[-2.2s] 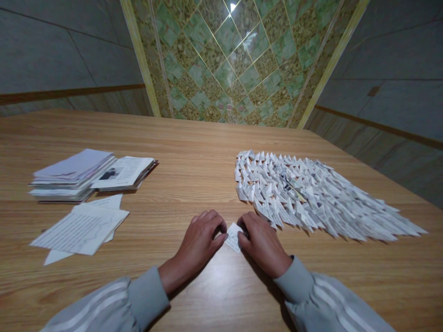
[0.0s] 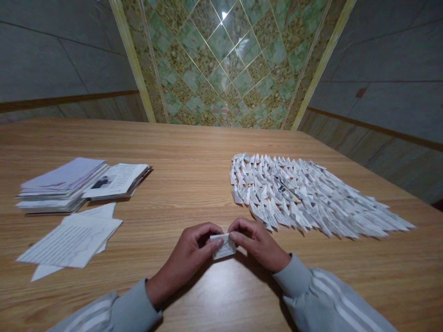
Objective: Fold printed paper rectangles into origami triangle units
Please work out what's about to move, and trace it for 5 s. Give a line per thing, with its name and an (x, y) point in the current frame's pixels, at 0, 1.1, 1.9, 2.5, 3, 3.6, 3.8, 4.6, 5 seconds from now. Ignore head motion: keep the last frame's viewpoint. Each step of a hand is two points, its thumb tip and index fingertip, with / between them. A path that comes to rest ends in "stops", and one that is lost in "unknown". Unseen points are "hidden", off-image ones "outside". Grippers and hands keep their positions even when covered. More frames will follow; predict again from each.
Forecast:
folded paper origami boat: (224, 246) (224, 241) (223, 237) (224, 236) (225, 235) (225, 243) (224, 242) (223, 243) (226, 247)
left hand: (225, 240)/(224, 242) (221, 247)/(217, 249) (217, 239)/(213, 243) (221, 242)/(219, 246) (223, 240)/(221, 243) (224, 242)/(222, 249) (222, 240)/(224, 246) (219, 236)/(218, 243) (221, 236)/(217, 248)
right hand: (227, 235)/(230, 239) (227, 245)/(228, 247) (231, 237)/(227, 233) (228, 235)/(229, 238) (225, 235)/(230, 239) (220, 245)/(226, 245) (223, 239)/(228, 248) (226, 239)/(227, 247) (223, 240)/(228, 251)

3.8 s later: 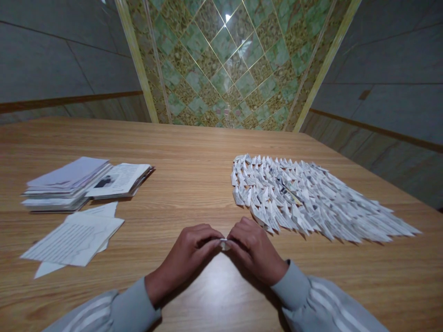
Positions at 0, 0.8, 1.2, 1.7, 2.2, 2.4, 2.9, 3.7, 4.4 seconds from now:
folded paper origami boat: (224, 243) (223, 244) (226, 249) (220, 238) (224, 226) (221, 238) (223, 240) (220, 237) (219, 244)
left hand: (223, 241)/(225, 247) (220, 238)/(218, 245) (222, 238)/(218, 249) (215, 224)/(211, 236) (224, 238)/(225, 234) (223, 235)/(220, 233) (228, 241)/(224, 239) (223, 239)/(218, 234) (222, 250)/(221, 222)
right hand: (224, 241)/(229, 250) (227, 241)/(228, 249) (224, 241)/(228, 253) (229, 234)/(230, 246) (232, 234)/(226, 232) (223, 246)/(220, 238) (225, 238)/(226, 239) (230, 239)/(222, 242) (221, 247)/(218, 242)

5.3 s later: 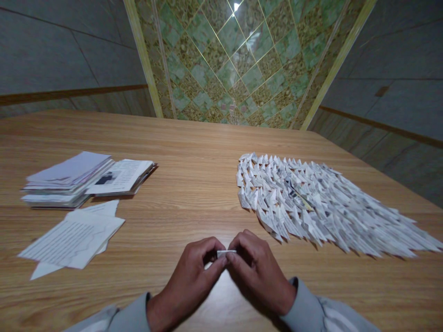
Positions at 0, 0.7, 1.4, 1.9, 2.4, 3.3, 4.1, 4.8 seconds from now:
left hand: (231, 256)/(226, 266) (229, 252)/(224, 259) (230, 254)/(228, 264) (229, 254)/(223, 264) (228, 253)/(226, 258) (228, 253)/(225, 261) (228, 251)/(227, 251) (228, 252)/(226, 260)

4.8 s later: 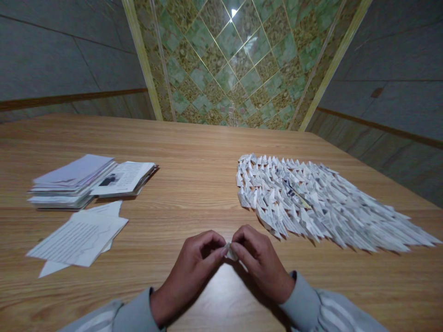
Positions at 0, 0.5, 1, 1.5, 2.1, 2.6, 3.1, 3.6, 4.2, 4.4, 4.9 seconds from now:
folded paper origami boat: (230, 252) (230, 257) (227, 251) (227, 252) (228, 258) (229, 242) (225, 233) (229, 236) (225, 242) (226, 244) (221, 239)
left hand: (229, 248)/(227, 256) (229, 250)/(227, 256) (232, 255)/(228, 261) (228, 246)/(231, 250) (227, 246)/(228, 256) (215, 232)/(216, 240) (209, 223)/(206, 229) (213, 225)/(211, 232) (222, 240)/(212, 234) (222, 242)/(216, 232) (222, 232)/(214, 218)
right hand: (232, 243)/(234, 252) (230, 246)/(233, 256) (233, 240)/(236, 252) (229, 245)/(230, 252) (228, 247)/(234, 254) (241, 230)/(243, 241) (246, 233)/(242, 235) (234, 239)/(240, 246) (230, 246)/(235, 244) (230, 248)/(231, 247) (236, 243)/(230, 243)

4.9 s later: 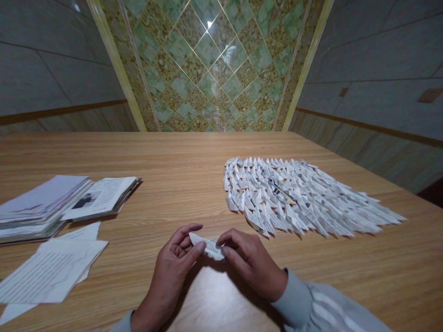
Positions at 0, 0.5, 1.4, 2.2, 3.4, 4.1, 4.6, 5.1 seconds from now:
folded paper origami boat: (208, 247) (241, 226) (244, 221) stops
printed paper rectangle with photo: (100, 197) (100, 197) (100, 197) (100, 197) (109, 191) (122, 188) (134, 185) (216, 250)
left hand: (208, 240)/(201, 227) (206, 239)/(203, 228) (209, 243)/(209, 235) (208, 247)/(211, 240) (115, 193)/(113, 187) unknown
right hand: (224, 249)/(217, 250) (248, 230)/(244, 235) (249, 234)/(247, 226) (220, 264)/(218, 269) (219, 267)/(213, 272) (219, 267)/(213, 271) (222, 259)/(212, 235) (225, 249)/(220, 250)

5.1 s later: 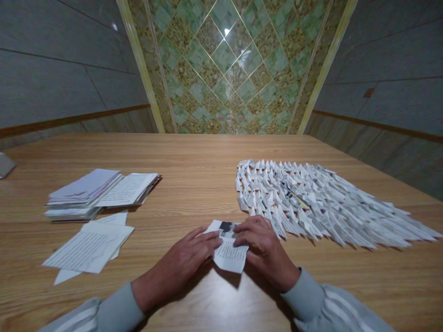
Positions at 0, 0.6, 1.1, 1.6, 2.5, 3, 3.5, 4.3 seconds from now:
printed paper rectangle with photo: (228, 244) (222, 255) (223, 247) (225, 249) (225, 249) (227, 253) (228, 255) (224, 244)
left hand: (208, 257)/(223, 249) (213, 274)/(215, 277) (212, 266)/(214, 238) (214, 271)/(225, 262) (217, 285)/(232, 265) (213, 286)/(233, 264) (200, 311)/(218, 274) (218, 268)/(216, 271)
right hand: (236, 246)/(232, 246) (227, 278)/(227, 271) (237, 249)/(247, 262) (239, 252)/(244, 257) (240, 245)/(235, 233) (234, 308)/(229, 267) (239, 310)/(230, 267) (225, 268)/(229, 272)

